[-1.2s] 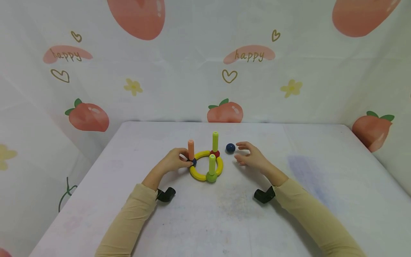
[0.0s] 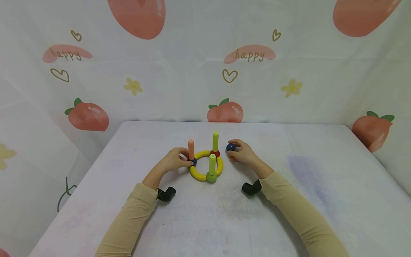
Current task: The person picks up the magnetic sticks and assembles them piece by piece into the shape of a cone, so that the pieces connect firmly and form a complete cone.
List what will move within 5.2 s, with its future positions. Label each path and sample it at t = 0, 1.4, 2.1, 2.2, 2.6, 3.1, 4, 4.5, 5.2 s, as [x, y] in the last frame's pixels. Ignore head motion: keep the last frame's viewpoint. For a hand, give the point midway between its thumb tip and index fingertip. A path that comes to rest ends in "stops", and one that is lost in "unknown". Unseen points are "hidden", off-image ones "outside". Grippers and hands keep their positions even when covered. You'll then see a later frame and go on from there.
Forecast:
yellow magnetic ring with three sticks: [207, 163] [218, 166] [228, 169] [229, 169] [231, 170] [233, 171] stops
dark blue magnetic ball: [231, 148] [244, 142] [247, 136] [247, 136] [245, 135] [244, 136] [240, 142] [237, 147] [234, 148]
left hand: [190, 161] [201, 165] [211, 167] [212, 168] [214, 169] [216, 172] [219, 170] stops
right hand: [227, 147] [240, 141] [243, 135] [242, 135] [241, 134] [240, 134] [238, 143] [234, 148] [237, 152]

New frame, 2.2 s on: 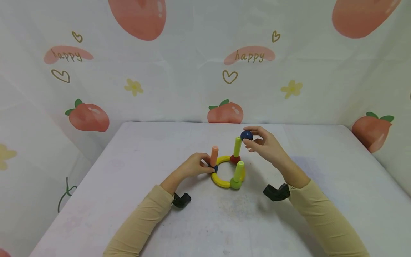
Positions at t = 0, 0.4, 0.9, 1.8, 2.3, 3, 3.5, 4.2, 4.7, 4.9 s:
dark blue magnetic ball: [247, 136] [245, 136] [244, 136] [240, 142] [237, 147] [234, 148] [234, 149] [235, 149] stops
left hand: [212, 169] [214, 170] [216, 172] [219, 170] [221, 171] stops
right hand: [242, 136] [241, 135] [240, 135] [238, 143] [234, 149] [237, 152] [245, 163] [237, 157] stops

